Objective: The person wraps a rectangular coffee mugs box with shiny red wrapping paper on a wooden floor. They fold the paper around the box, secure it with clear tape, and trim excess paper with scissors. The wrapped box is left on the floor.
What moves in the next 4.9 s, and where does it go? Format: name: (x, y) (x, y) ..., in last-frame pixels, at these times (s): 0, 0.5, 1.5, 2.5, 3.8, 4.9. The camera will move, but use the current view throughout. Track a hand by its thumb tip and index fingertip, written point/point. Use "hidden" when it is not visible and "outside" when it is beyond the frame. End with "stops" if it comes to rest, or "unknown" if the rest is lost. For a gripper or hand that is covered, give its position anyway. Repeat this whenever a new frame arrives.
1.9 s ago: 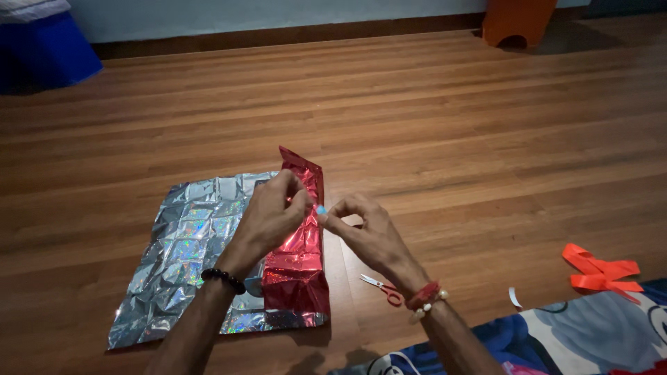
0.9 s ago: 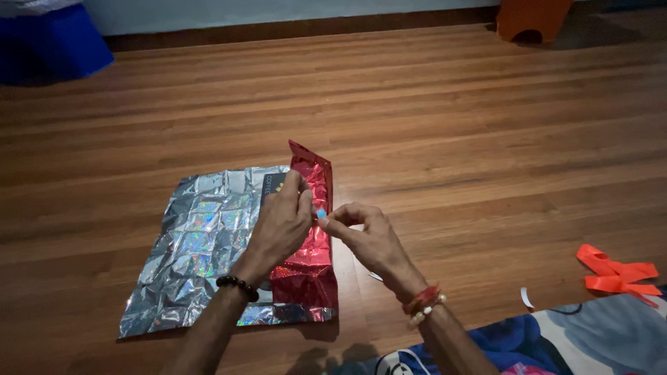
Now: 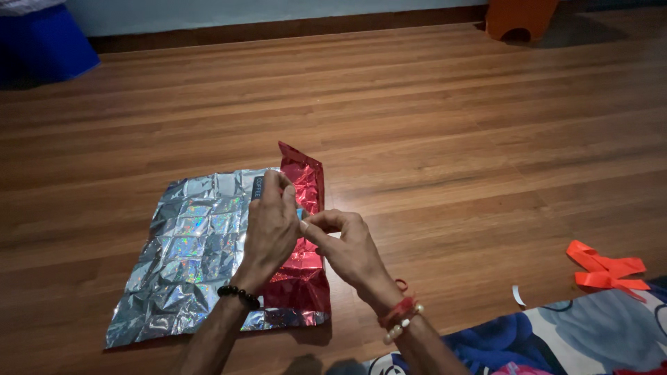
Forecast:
red-handled scissors: (400, 284) (400, 284) (388, 273) (383, 277) (366, 212) (352, 156)
small roll of clear tape: (301, 215) hidden hidden (315, 225) (328, 192) (327, 190)
left hand: (290, 184)/(290, 186) (295, 174)/(295, 177) (323, 205)/(321, 204) (316, 190)/(316, 197) (322, 175)/(316, 176) (320, 162)/(315, 165)
right hand: (303, 226)/(302, 230) (339, 230)/(337, 225) (395, 288)/(400, 277) (389, 292)/(400, 285) (378, 242)/(383, 236) (349, 187)/(353, 170)

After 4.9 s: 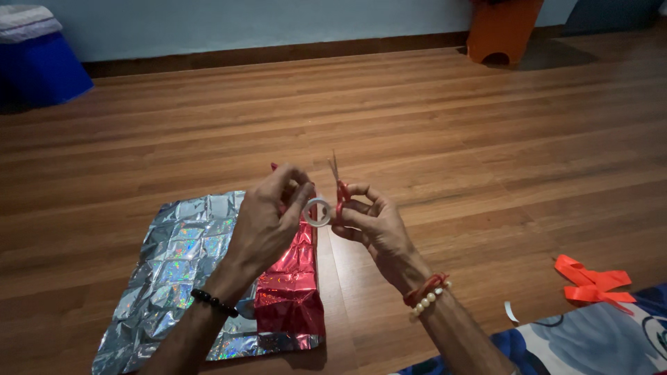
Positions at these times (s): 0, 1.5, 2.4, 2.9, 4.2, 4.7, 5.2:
red-handled scissors: (339, 187) (347, 229) (342, 233) (354, 251) (362, 276) stops
small roll of clear tape: (318, 213) (306, 226) (303, 229) (306, 234) (336, 237) (377, 254) (374, 262)
left hand: (311, 186)/(306, 188) (313, 187)/(308, 186) (311, 192)/(309, 190) (309, 193)/(309, 192) (322, 207)/(321, 212) (329, 214)/(327, 216) (326, 212)/(325, 215)
right hand: (340, 209)/(344, 192) (360, 243)/(372, 244) (356, 242)/(362, 248) (359, 266)/(372, 260) (334, 249)/(340, 229) (377, 261)/(376, 228) (363, 217)/(357, 220)

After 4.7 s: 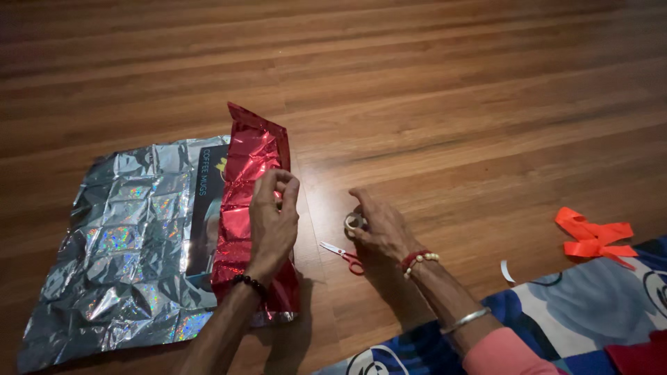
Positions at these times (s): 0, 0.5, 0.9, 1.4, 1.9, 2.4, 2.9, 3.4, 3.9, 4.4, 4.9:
red and silver wrapping paper: (172, 240) (172, 240) (172, 240) (172, 240) (161, 236) stops
left hand: (295, 179)/(293, 181) (291, 177)/(290, 182) (239, 158)/(242, 163) (192, 157)/(196, 166) (195, 163)/(198, 167) (201, 167)/(204, 173) (207, 162)/(206, 169) (219, 162)/(210, 178) (223, 164)/(207, 177) stops
right hand: (355, 230)/(353, 192) (339, 183)/(331, 185) (287, 140)/(271, 156) (243, 179)/(243, 172) (232, 191)/(226, 163) (243, 187)/(237, 158) (240, 192)/(232, 162) stops

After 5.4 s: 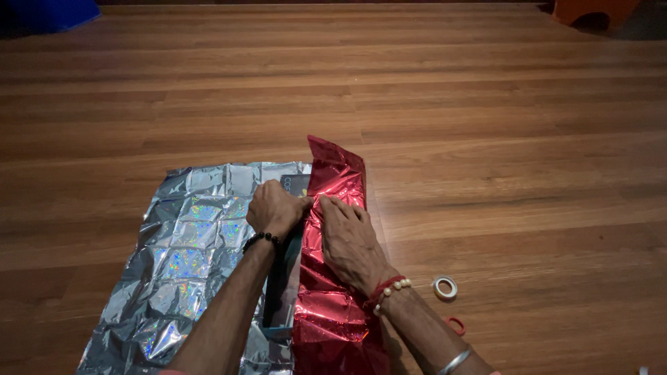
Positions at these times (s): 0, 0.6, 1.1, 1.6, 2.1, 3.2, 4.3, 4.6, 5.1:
red and silver wrapping paper: (235, 255) (234, 256) (233, 254) (221, 256) (219, 256) (225, 268) (219, 278) (221, 280) (216, 275)
coffee mugs box: (286, 258) (286, 258) (286, 258) (286, 258) (286, 258) (283, 237) (281, 249) stops
left hand: (313, 200)/(284, 201) (315, 200)/(281, 199) (312, 201)/(260, 188) (296, 201)/(276, 207) (283, 208)/(270, 208) (303, 249)/(273, 237) (300, 301)/(270, 256) (300, 303)/(272, 252) (302, 262)/(263, 247)
right hand: (324, 229)/(321, 197) (324, 231)/(323, 196) (324, 231)/(322, 195) (323, 231)/(321, 195) (324, 230)/(317, 198) (335, 252)/(321, 225) (337, 269)/(329, 245) (334, 268)/(328, 241) (324, 279)/(327, 246)

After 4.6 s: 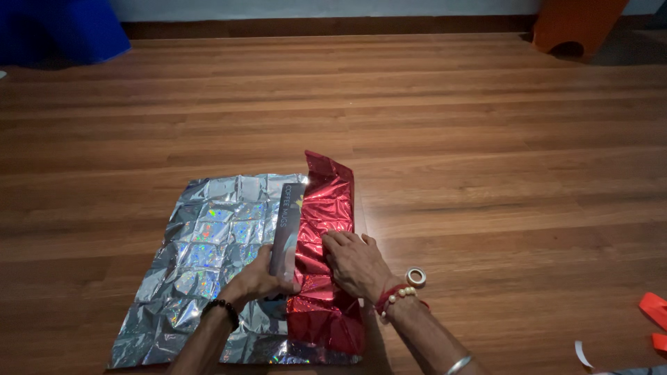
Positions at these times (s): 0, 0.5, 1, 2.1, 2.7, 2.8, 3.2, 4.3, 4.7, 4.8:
small roll of clear tape: (416, 277) (416, 277) (416, 277) (416, 277) (416, 277) (416, 277) (416, 277) (405, 290) stops
red and silver wrapping paper: (233, 266) (229, 261) (238, 259) (272, 281) (275, 284) (276, 284) (255, 266) (263, 262) stops
coffee mugs box: (286, 240) (286, 240) (290, 231) (309, 242) (309, 243) (312, 245) (308, 246) (314, 213) stops
left hand: (299, 290)/(277, 247) (302, 255)/(269, 243) (298, 253)/(277, 238) (298, 249)/(276, 223) (301, 245)/(285, 229) (303, 246)/(284, 229) (304, 268)/(287, 253) (341, 253)/(312, 217) (350, 251)/(320, 213) (348, 252)/(318, 213)
right hand: (329, 259)/(325, 236) (320, 267)/(323, 240) (326, 260)/(329, 243) (323, 257)/(331, 240) (326, 266)/(333, 237) (330, 274)/(340, 242) (341, 306)/(350, 258) (409, 315)/(407, 297) (415, 295)/(416, 290) (416, 296)/(417, 293)

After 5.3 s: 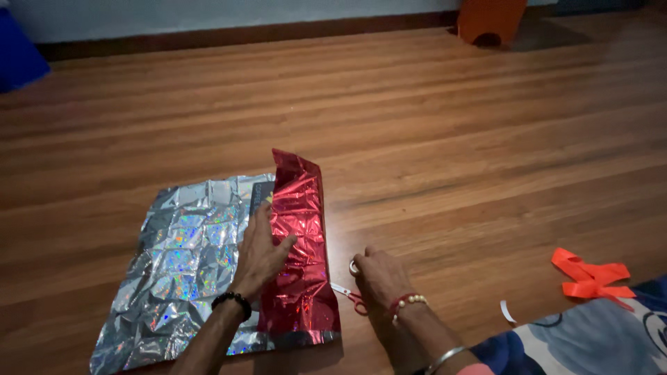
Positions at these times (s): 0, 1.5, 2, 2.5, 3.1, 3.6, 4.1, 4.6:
small roll of clear tape: (354, 267) (318, 117) (386, 136) (367, 164) (314, 183) (347, 200) (373, 228) (378, 233)
left hand: (294, 236)/(265, 201) (262, 146)/(244, 118) (294, 128)/(294, 130) (294, 155)/(290, 157) (283, 187)/(279, 196) (320, 206)/(312, 200) (351, 218)/(342, 210) (355, 227)/(349, 219)
right hand: (361, 274)/(360, 269) (328, 137)/(319, 125) (373, 153)/(361, 132) (358, 181)/(355, 167) (315, 195)/(316, 185) (345, 212)/(349, 205) (369, 237)/(374, 235) (373, 243)/(377, 237)

